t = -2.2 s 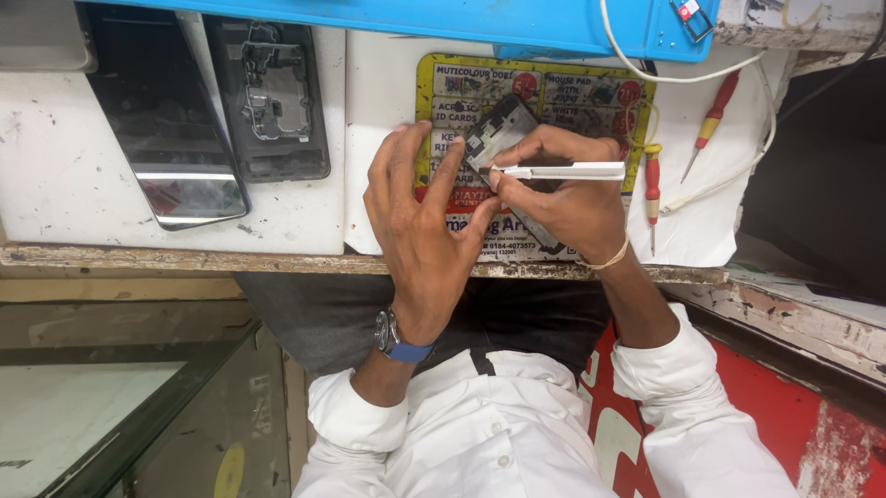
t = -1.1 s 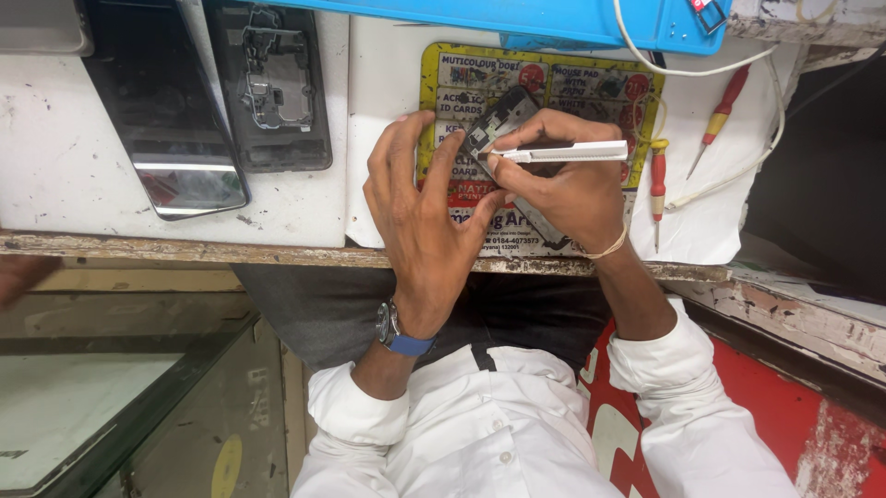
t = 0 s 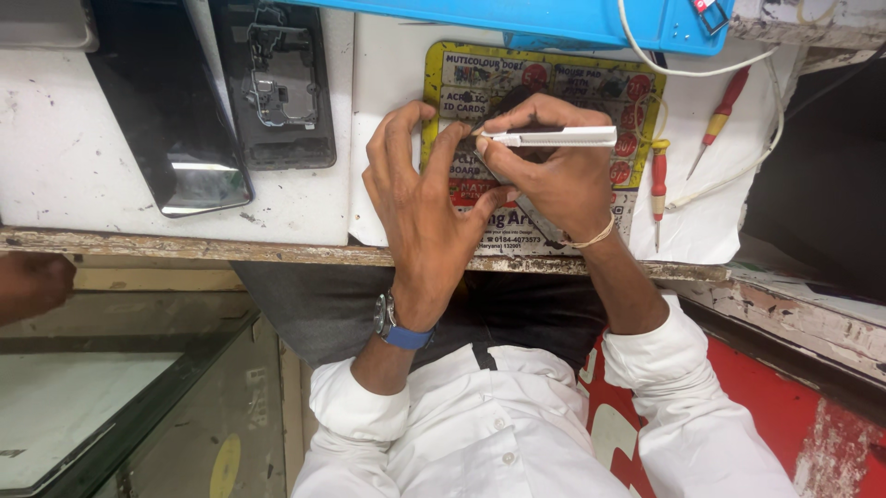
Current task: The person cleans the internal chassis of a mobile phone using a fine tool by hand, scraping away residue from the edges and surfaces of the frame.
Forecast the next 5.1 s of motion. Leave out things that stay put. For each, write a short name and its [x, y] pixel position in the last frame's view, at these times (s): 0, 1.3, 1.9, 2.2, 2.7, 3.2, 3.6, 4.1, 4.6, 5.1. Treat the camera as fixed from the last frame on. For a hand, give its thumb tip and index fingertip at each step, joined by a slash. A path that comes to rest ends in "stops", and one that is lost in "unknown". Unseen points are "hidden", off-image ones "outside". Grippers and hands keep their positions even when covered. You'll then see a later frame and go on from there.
white craft knife: [550, 137] [545, 140] [555, 139] [544, 134] [547, 133] [547, 133] [548, 130] [550, 129] [544, 128] [592, 169]
left hand: [513, 197]/[463, 134] [504, 195]/[467, 131] [511, 197]/[463, 131] [509, 198]/[463, 132] [511, 197]/[464, 133] [510, 197]/[464, 133] [512, 197]/[463, 134] [516, 195]/[463, 133] [516, 194]/[466, 132] [532, 220]/[461, 129]
right hand: [484, 136]/[490, 126] [482, 143]/[487, 133] [491, 157]/[496, 144] [478, 145]/[483, 132] [481, 143]/[486, 133] [479, 144]/[484, 132] [480, 143]/[486, 131] [483, 145]/[486, 131] [477, 142]/[480, 129] [525, 171]/[531, 161]

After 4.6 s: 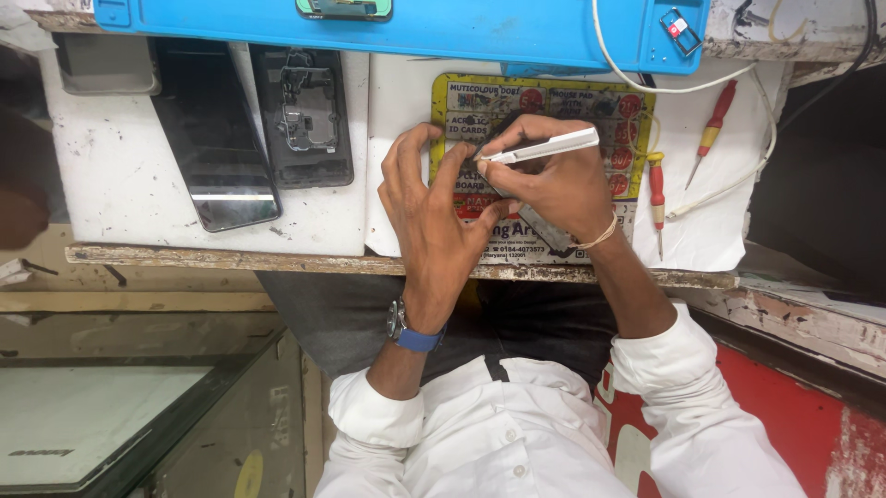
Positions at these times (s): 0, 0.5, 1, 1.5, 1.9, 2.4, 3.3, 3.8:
white craft knife: [541, 148] [588, 184] [587, 205] [587, 205] [589, 205] [591, 208] [582, 199] [627, 207]
left hand: [519, 209]/[471, 153] [534, 232]/[466, 150] [535, 227]/[482, 158] [536, 230]/[481, 158] [535, 231]/[481, 157] [537, 231]/[482, 159] [532, 230]/[478, 153] [543, 224]/[480, 152]
right hand: [481, 161]/[484, 150] [526, 187]/[532, 178] [526, 210]/[534, 197] [526, 211]/[535, 198] [526, 212]/[535, 199] [532, 215]/[540, 202] [518, 208]/[528, 197] [572, 205]/[584, 187]

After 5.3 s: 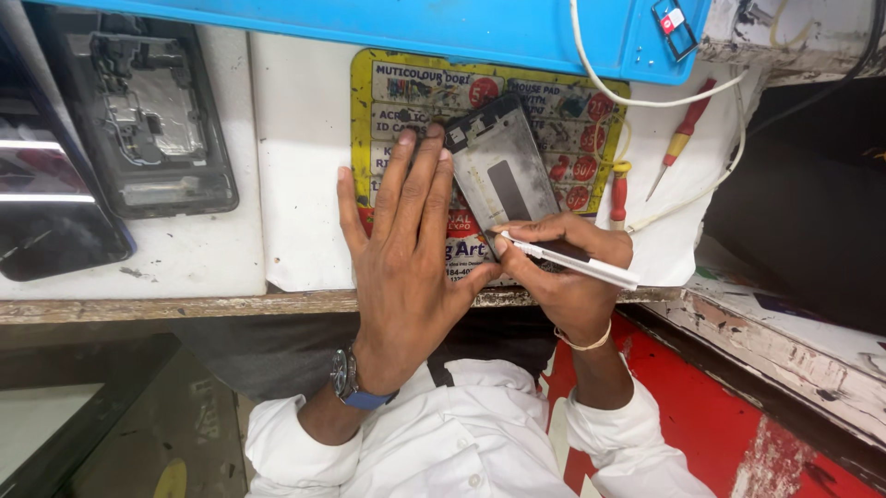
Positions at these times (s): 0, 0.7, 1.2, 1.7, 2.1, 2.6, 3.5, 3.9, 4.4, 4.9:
white craft knife: [568, 261] [570, 250] [559, 231] [583, 270] [629, 248] [619, 259] [553, 260] [551, 263] [550, 270] [541, 271]
grey metal phone chassis: [503, 180] [508, 178] [508, 179] [533, 196] [534, 187] [519, 176] [510, 170] [512, 172] [510, 182] [499, 198]
left hand: [506, 275]/[441, 159] [506, 266]/[448, 157] [491, 268]/[445, 164] [511, 264]/[477, 162] [533, 267]/[497, 186] [499, 275]/[483, 176] [482, 274]/[483, 184] [486, 270]/[485, 179] [477, 275]/[478, 186] [468, 291]/[467, 195]
right hand: [502, 240]/[518, 228] [508, 232]/[523, 227] [494, 212]/[505, 207] [531, 250]/[544, 242] [579, 211]/[595, 204] [555, 226]/[569, 214] [490, 236]/[501, 224] [490, 244]/[499, 231] [488, 253]/[496, 239] [478, 262]/[484, 245]

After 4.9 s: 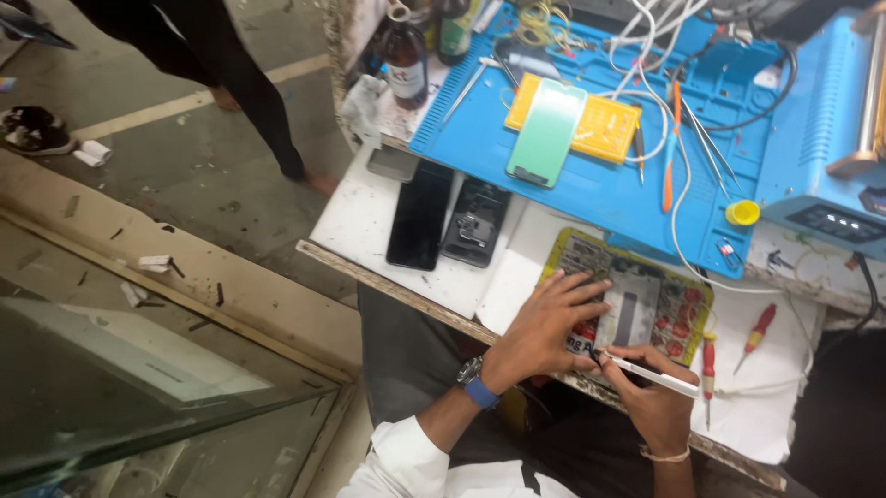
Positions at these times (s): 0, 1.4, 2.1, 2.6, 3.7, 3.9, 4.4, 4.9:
white craft knife: [651, 373] [696, 389] [686, 393] [674, 354] [678, 344] [677, 346] [668, 337] [663, 331]
grey metal phone chassis: [630, 313] [658, 342] [658, 321] [658, 305] [653, 303] [652, 304] [642, 298] [632, 296]
left hand: [595, 371]/[610, 306] [610, 385]/[614, 327] [575, 398]/[577, 346] [619, 368]/[635, 306] [617, 369]/[627, 295] [614, 371]/[626, 296] [603, 362]/[613, 291] [597, 362]/[605, 291]
right hand: [605, 354]/[612, 345] [647, 370]/[655, 361] [648, 376]/[653, 377] [634, 333]/[640, 326] [636, 319]/[643, 315] [636, 323]/[642, 316] [622, 317]/[631, 310] [617, 315]/[625, 306]

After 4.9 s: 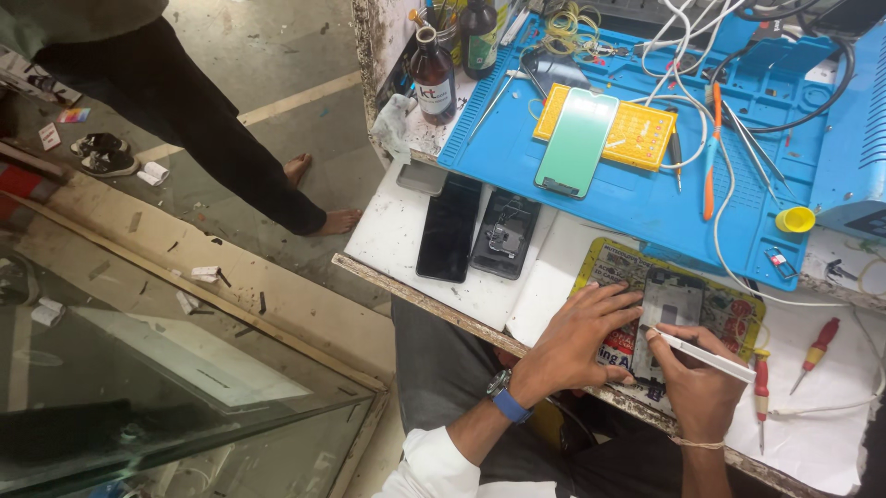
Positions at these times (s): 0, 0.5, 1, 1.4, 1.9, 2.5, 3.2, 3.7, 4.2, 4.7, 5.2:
white craft knife: [703, 356] [703, 361] [718, 370] [716, 367] [717, 361] [720, 347] [720, 347] [720, 347] [719, 348] [714, 342] [711, 351]
grey metal phone chassis: [669, 317] [667, 320] [687, 327] [686, 330] [686, 329] [684, 327] [684, 325] [684, 325] [682, 326] [673, 322] [669, 322]
left hand: [630, 385]/[639, 311] [630, 390]/[636, 313] [641, 390]/[647, 314] [642, 394]/[657, 315] [644, 400]/[656, 310] [645, 399]/[654, 311] [644, 399]/[652, 314] [645, 400]/[652, 315] [645, 400]/[650, 315] [639, 391]/[643, 305] [635, 395]/[639, 308]
right hand: [652, 336]/[661, 327] [650, 338]/[659, 329] [668, 346]/[675, 341] [668, 342]/[673, 337] [669, 338]/[675, 334] [670, 323]/[677, 320] [668, 325]/[676, 323] [669, 322]/[677, 320] [666, 327]/[676, 323] [661, 322]/[670, 318] [656, 335]/[665, 328]

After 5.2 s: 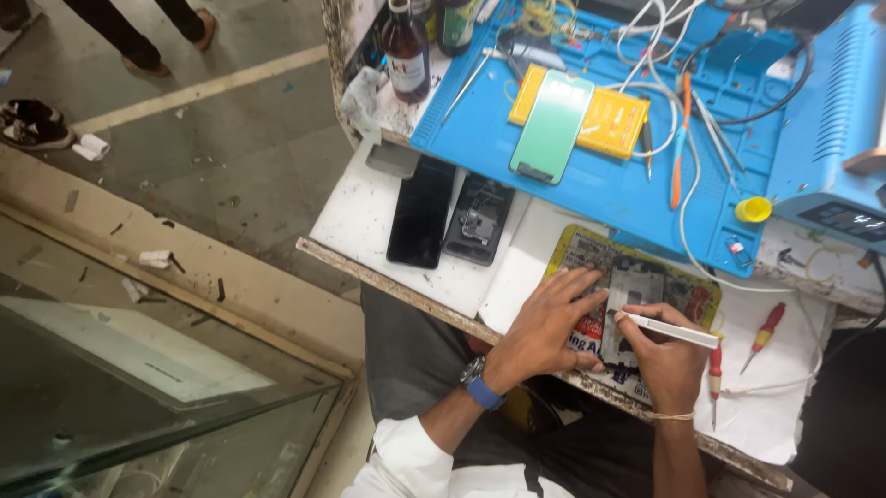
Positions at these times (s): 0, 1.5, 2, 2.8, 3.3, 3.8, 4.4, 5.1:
white craft knife: [670, 329] [672, 339] [670, 330] [666, 330] [660, 343] stops
grey metal phone chassis: [633, 303] [641, 310] [631, 304] [619, 304] [617, 304] [615, 310] [611, 309] [619, 311]
left hand: [600, 373]/[605, 290] [611, 375]/[608, 292] [603, 370]/[600, 292] [597, 369]/[590, 288] [591, 369]/[589, 294] [589, 372]/[586, 295] [585, 370]/[583, 293] [593, 375]/[591, 297]
right hand: [620, 315]/[628, 308] [626, 326]/[631, 317] [621, 315]/[628, 313] [619, 316]/[625, 309] [615, 329]/[622, 321] [613, 329]/[618, 321] [605, 329]/[611, 320] [615, 333]/[618, 325]

